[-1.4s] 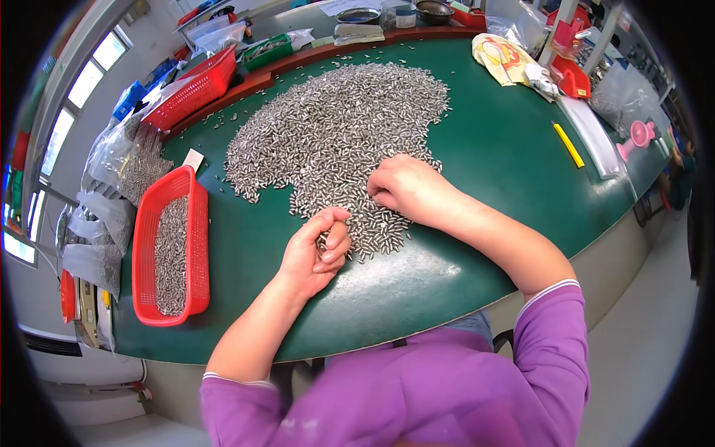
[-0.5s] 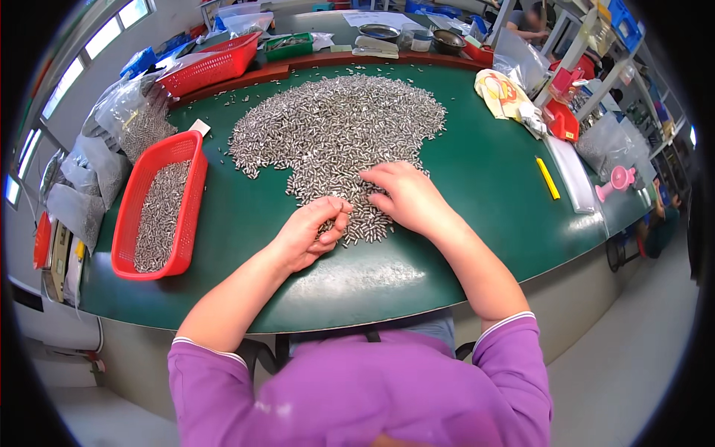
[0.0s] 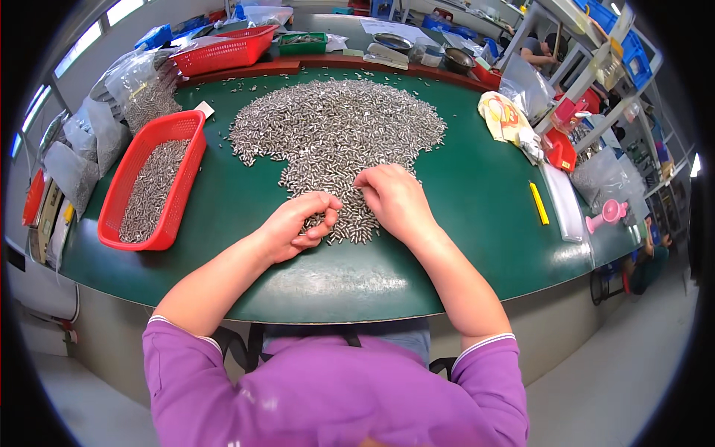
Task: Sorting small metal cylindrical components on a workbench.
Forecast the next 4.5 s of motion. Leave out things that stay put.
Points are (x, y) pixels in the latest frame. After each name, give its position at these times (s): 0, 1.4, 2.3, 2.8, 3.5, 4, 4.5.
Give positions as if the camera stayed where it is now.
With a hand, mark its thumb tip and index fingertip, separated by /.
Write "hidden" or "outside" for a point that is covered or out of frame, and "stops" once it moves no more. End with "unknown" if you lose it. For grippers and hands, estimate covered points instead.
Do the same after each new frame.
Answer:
right hand: (366, 189)/(363, 182) (359, 200)/(361, 196) (351, 198)/(354, 191) (356, 200)/(352, 193) (356, 201)/(356, 196) (343, 207)/(340, 198) (353, 204)/(355, 196)

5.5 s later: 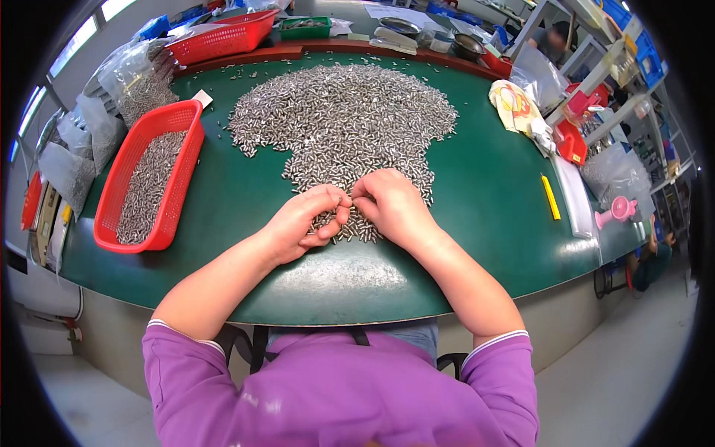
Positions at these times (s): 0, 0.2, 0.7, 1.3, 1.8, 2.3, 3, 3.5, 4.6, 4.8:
right hand: (360, 201)/(359, 192) (364, 188)/(357, 171) (355, 201)/(344, 170) (361, 192)/(365, 185) (360, 199)/(354, 185) (359, 196)/(357, 185) (360, 194)/(353, 165) (371, 192)/(368, 186) (363, 196)/(363, 188) (359, 192)/(358, 184)

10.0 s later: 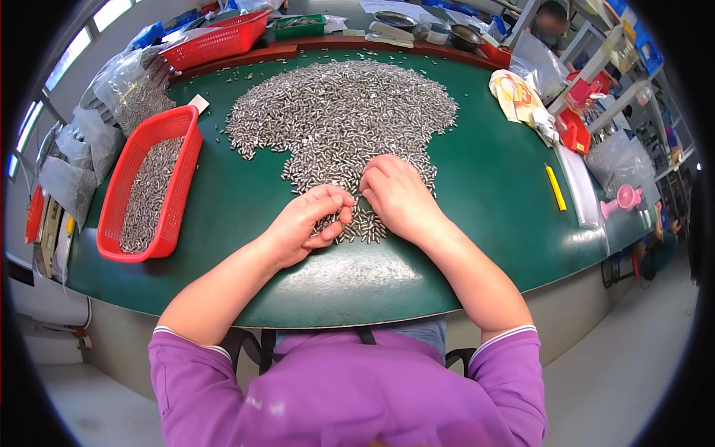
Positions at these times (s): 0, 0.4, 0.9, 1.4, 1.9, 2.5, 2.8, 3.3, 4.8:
right hand: (367, 193)/(369, 187) (370, 194)/(370, 187) (357, 197)/(357, 189) (366, 195)/(367, 190) (365, 195)/(366, 191) (372, 192)/(369, 183) (367, 196)/(366, 189) (362, 194)/(359, 181) (352, 201)/(343, 191)

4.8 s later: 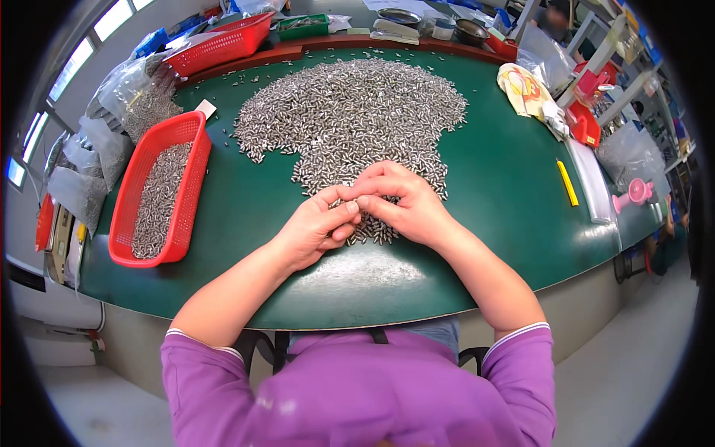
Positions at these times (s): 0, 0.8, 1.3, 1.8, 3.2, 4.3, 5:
left hand: (356, 204)/(357, 201) (345, 197)/(357, 202) (352, 204)/(355, 197) (354, 204)/(355, 198) (350, 202)/(354, 199) (339, 192)/(353, 203) (352, 202)/(353, 204)
right hand: (363, 202)/(353, 192) (385, 181)/(384, 177) (366, 196)/(357, 188) (360, 208)/(344, 197) (362, 200)/(364, 193) (383, 195)/(383, 188) (368, 196)/(374, 188)

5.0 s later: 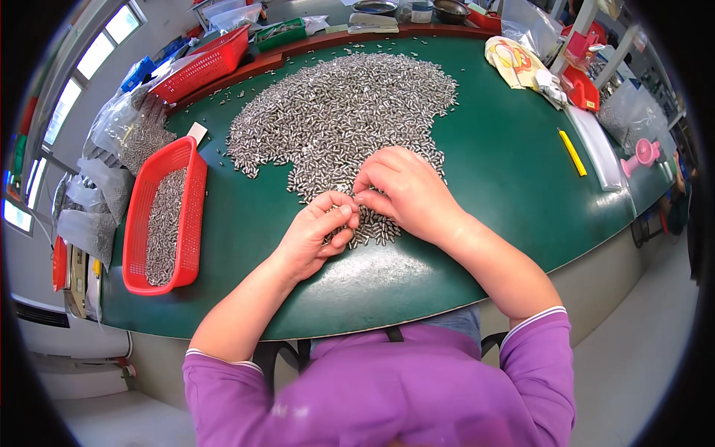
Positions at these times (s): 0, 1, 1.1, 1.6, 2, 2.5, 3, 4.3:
right hand: (364, 197)/(369, 188) (363, 195)/(362, 187) (356, 202)/(353, 198) (374, 195)/(374, 189) (359, 200)/(362, 191) (372, 199)/(369, 192) (354, 204)/(344, 195) (389, 169)/(385, 147)

